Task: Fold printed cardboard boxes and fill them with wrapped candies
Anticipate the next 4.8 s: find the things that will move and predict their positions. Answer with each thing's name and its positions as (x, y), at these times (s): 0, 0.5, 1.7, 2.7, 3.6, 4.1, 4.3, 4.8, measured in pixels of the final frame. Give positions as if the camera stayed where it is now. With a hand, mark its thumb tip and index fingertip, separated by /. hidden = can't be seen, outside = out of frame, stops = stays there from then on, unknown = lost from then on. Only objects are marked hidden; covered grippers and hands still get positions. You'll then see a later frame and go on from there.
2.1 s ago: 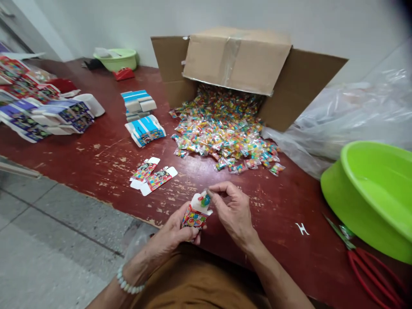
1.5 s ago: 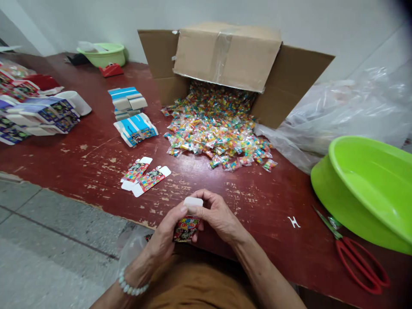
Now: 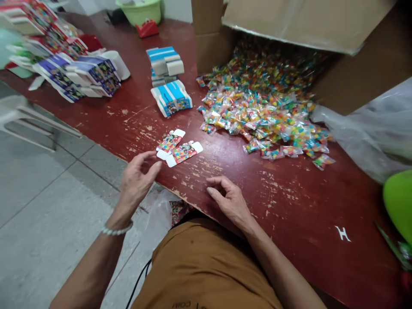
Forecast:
red printed candy box: (183, 153) (190, 158) (216, 200) (224, 188) (233, 194) (226, 194) (223, 194) (222, 193)
left hand: (162, 163)/(160, 154) (190, 159)/(181, 159) (232, 216)/(230, 206) (247, 203)/(236, 196) (237, 180)/(227, 174) (237, 176)/(227, 170) (229, 169)/(233, 172) (225, 167)/(233, 173)
right hand: (210, 189)/(206, 184) (218, 175)/(220, 164) (227, 194)/(224, 192) (227, 189)/(223, 177) (242, 175)/(239, 176) (240, 178)/(237, 180) (236, 179)/(234, 185) (235, 179)/(229, 183)

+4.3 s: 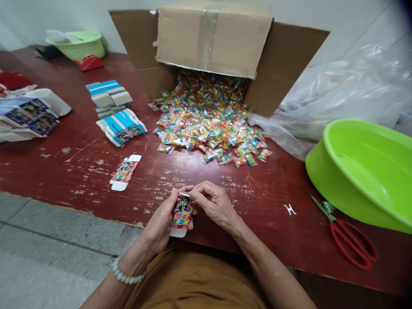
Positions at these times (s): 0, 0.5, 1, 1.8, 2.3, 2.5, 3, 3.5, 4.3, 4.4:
red printed candy box: (182, 214) (181, 213) (176, 199) (176, 209) (177, 208) (176, 210) (176, 213) (174, 218) (165, 215) (152, 222)
clear packet of colorful candies: hidden hidden (209, 157) (184, 183) (184, 191) (182, 196) hidden hidden hidden hidden
left hand: (182, 187)/(193, 188) (181, 185)/(194, 188) (180, 192)/(170, 186) (182, 208)/(183, 190) (182, 200)/(185, 192) (174, 189)/(186, 192) (180, 194)/(189, 196) (174, 185)/(189, 188) (165, 195)/(173, 187) (149, 205)/(159, 196)
right hand: (189, 195)/(191, 202) (189, 196)/(184, 201) (207, 163)/(207, 151) (182, 187)/(183, 187) (193, 186)/(189, 187) (190, 191)/(186, 193) (186, 193)/(184, 187) (181, 205)/(180, 205) (176, 216)/(178, 190) (180, 209)/(184, 188)

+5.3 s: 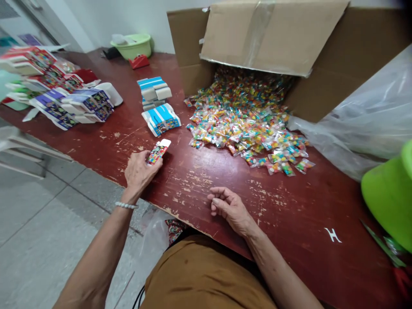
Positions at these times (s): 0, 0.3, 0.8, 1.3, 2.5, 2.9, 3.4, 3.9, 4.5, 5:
red printed candy box: (157, 153) (158, 155) (207, 217) (213, 211) (204, 216) (208, 200) (210, 202) (206, 217) (205, 216) (199, 216)
red printed candy box: hidden (166, 156) (158, 163) stops
left hand: (161, 160)/(152, 154) (164, 164)/(156, 152) (208, 232)/(220, 221) (219, 230)/(225, 225) (222, 244)/(218, 228) (219, 209)/(216, 202) (210, 194)/(203, 182) (208, 191)/(205, 182) (207, 189)/(223, 195) (200, 186)/(215, 218)
right hand: (213, 200)/(211, 192) (212, 199)/(211, 190) (217, 194)/(216, 188) (217, 202)/(220, 180) unknown

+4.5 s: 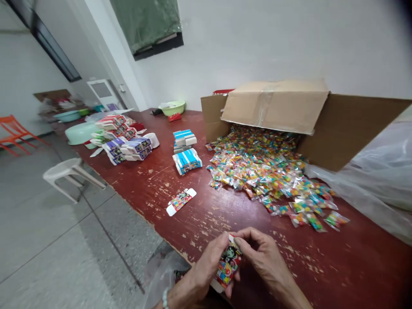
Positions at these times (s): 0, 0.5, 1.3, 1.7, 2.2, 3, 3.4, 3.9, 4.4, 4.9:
red printed candy box: (227, 264) (221, 262) (225, 259) (223, 257) (226, 235) (234, 263) (234, 254) (236, 258) (229, 258) (228, 260)
left hand: (228, 233)/(244, 243) (222, 229)/(236, 270) (227, 231)/(233, 272) (225, 225)/(238, 239) (232, 231)/(220, 217) (249, 278)/(245, 252) (250, 271)/(245, 247) (242, 242)/(240, 229) (229, 228)/(237, 227) (229, 225)/(241, 232)
right hand: (233, 236)/(230, 242) (230, 238)/(232, 245) (229, 239)/(226, 240) (232, 241)/(225, 240) (285, 217)/(286, 206) (243, 237)/(241, 237) (241, 243)/(236, 243) (237, 246)/(236, 235) (235, 248)/(229, 240) (236, 243)/(238, 248)

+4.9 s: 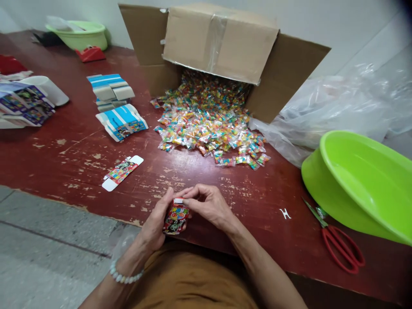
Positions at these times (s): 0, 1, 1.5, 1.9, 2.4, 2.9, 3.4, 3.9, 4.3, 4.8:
red printed candy box: (122, 172) (122, 172) (142, 194) (169, 232) (169, 218) (173, 228) (172, 222) (170, 229) (168, 208) (166, 222)
left hand: (176, 187)/(192, 189) (117, 193)/(110, 183) (145, 194)/(133, 196) (170, 244)/(186, 237) (176, 232)/(190, 218) (181, 246)/(186, 243) (182, 235)/(186, 239) (179, 255)/(180, 235) (181, 216)/(181, 214) (164, 208)/(164, 196)
right hand: (182, 201)/(186, 205) (185, 207)/(181, 205) (180, 196)/(183, 182) (173, 198)/(173, 183) (179, 212)/(174, 203) (181, 219)/(180, 212) (182, 215)/(183, 214) (176, 225)/(182, 226) (175, 201)/(178, 209) (171, 199)/(173, 191)

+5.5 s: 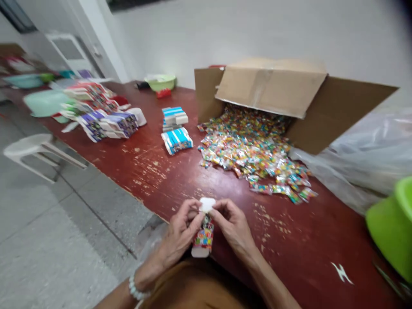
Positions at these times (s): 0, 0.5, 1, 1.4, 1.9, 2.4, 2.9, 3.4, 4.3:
red printed candy box: (204, 230) (206, 241) (197, 242) (196, 238) (168, 231) (205, 221) (206, 206) (212, 216) (206, 220)
clear packet of colorful candies: hidden (262, 190) (262, 190) (262, 190) (262, 190) (253, 188) (244, 186) (224, 207) hidden
left hand: (206, 217)/(204, 211) (202, 222)/(197, 223) (198, 212)/(211, 213) (195, 212)/(208, 208) (173, 211)/(177, 211) (195, 228)/(202, 217) (212, 213)/(212, 206) (219, 230)/(222, 216) (210, 202)/(218, 218)
right hand: (211, 211)/(213, 213) (207, 220)/(208, 208) (205, 220)/(206, 226) (204, 218)/(205, 224) (192, 235)/(196, 211) (236, 188)/(239, 182) (253, 189)/(250, 188) (226, 203)/(223, 200) (215, 209)/(219, 198)

